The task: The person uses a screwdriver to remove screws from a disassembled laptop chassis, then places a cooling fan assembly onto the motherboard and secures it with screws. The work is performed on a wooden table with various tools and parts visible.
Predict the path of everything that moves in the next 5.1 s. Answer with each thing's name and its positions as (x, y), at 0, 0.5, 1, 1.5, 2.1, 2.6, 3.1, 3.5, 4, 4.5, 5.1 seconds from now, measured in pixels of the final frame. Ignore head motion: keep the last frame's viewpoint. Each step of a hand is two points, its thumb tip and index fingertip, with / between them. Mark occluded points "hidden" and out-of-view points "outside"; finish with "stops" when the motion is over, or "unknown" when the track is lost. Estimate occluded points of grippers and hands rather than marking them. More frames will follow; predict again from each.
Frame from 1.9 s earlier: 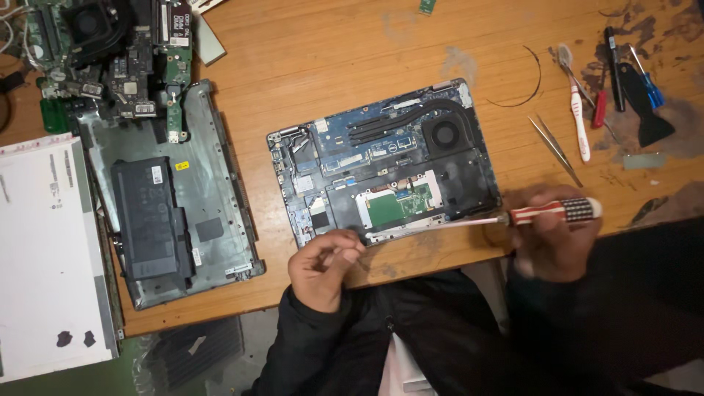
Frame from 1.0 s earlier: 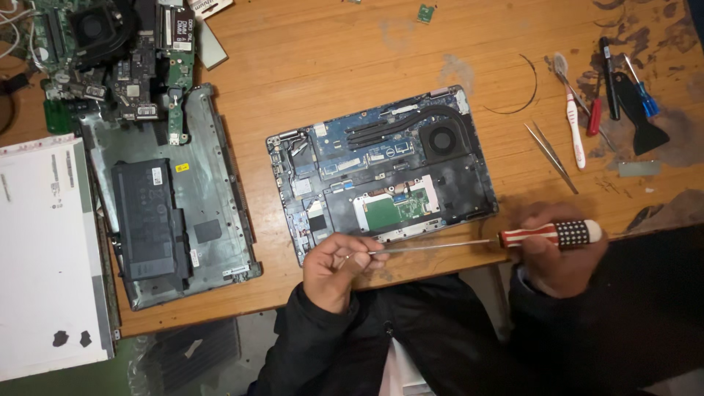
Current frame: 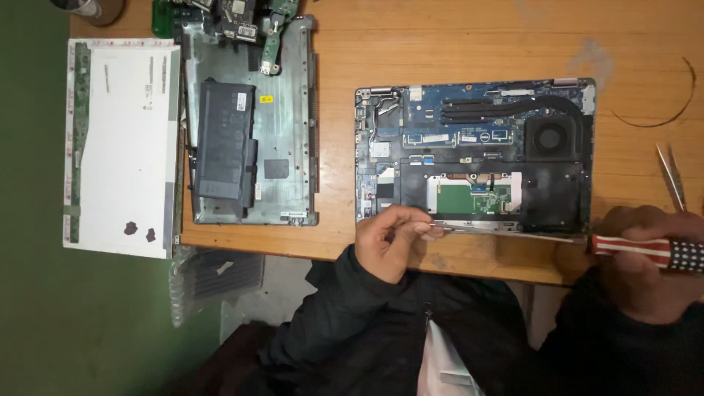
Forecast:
stars-and-stripes screwdriver: (625, 249) (639, 239) outside (643, 136) (625, 99) (621, 114) (583, 128) (625, 107) (675, 126) (703, 134) outside
left hand: (420, 223)/(429, 222) (438, 220)/(443, 216) (434, 186)/(441, 168) (426, 175)/(425, 158) (548, 146)/(540, 131) (530, 142)/(543, 140) (528, 146)/(528, 145) (538, 149)/(541, 136) (251, 146)/(250, 142) (275, 152)/(275, 152) (480, 115)/(485, 109)
right hand: (627, 242)/(619, 227) (540, 238)/(511, 230) (604, 178)/(581, 173) (556, 143)/(551, 155) (529, 138)/(571, 138) (567, 140)/(570, 129) (543, 141)/(557, 142) (561, 132)/(565, 127) (605, 128)/(576, 131) (592, 130)/(575, 125) (599, 129)/(580, 121)

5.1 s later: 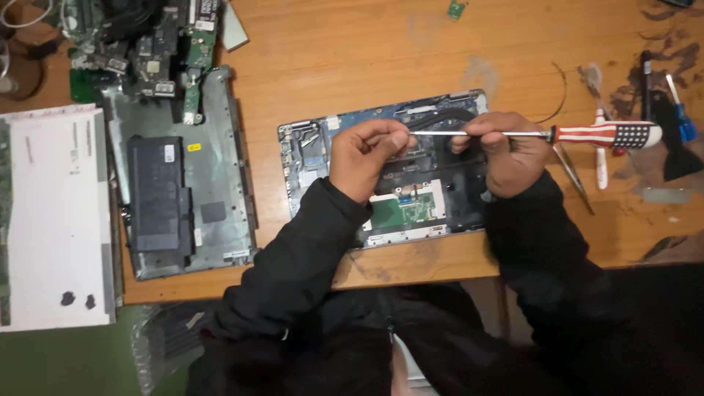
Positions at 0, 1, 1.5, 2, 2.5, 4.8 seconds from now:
stars-and-stripes screwdriver: (577, 134) (588, 91) (566, 86) (551, 70) (537, 59) (486, 60)
left hand: (399, 136)/(403, 130) (415, 103)/(425, 99) (423, 108)/(429, 103) (447, 109)/(452, 99) (465, 114)/(464, 106) (459, 102)/(471, 96)
right hand: (490, 136)/(477, 130) (514, 104)/(500, 115) (496, 96)/(493, 110) (486, 91)/(487, 103) (478, 89)/(481, 102) outside

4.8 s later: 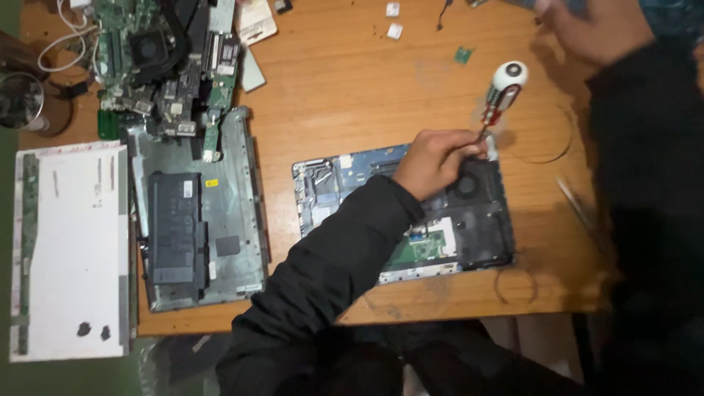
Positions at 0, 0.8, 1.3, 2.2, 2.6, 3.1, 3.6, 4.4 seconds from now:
stars-and-stripes screwdriver: (496, 108) (554, 114) (553, 117) (506, 193) (526, 240) (530, 112) (469, 109) (461, 116)
left hand: (470, 146)/(482, 141) (284, 213)/(298, 190) (241, 257)/(250, 248) (347, 249)/(352, 247) (310, 255)/(311, 250) (293, 219)/(288, 216) (411, 166)/(409, 158) (420, 170)/(420, 157)
right hand: (547, 32)/(540, 25) (505, 135)/(506, 138) (500, 137)/(503, 148) (415, 228)/(412, 225) (431, 246)/(427, 246) (457, 154)/(455, 164) (421, 149)/(432, 153) (413, 164)/(435, 156)

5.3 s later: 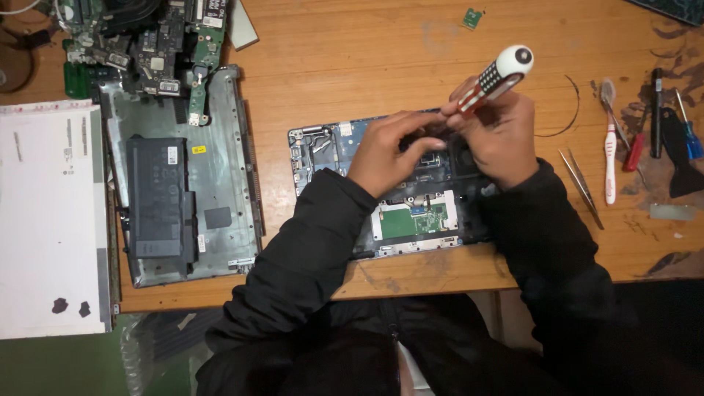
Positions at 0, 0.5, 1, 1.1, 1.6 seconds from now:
stars-and-stripes screwdriver: (482, 92) (465, 103) (426, 48) (401, 47) (401, 58)
left hand: (432, 141)/(438, 122) (423, 141)/(432, 131) (393, 117)/(395, 102) (384, 115)/(388, 101) (373, 117)/(374, 104)
right hand: (447, 115)/(448, 111) (438, 121)/(444, 119) (410, 90)/(410, 83) (394, 89)/(393, 84) (385, 92)/(384, 89)

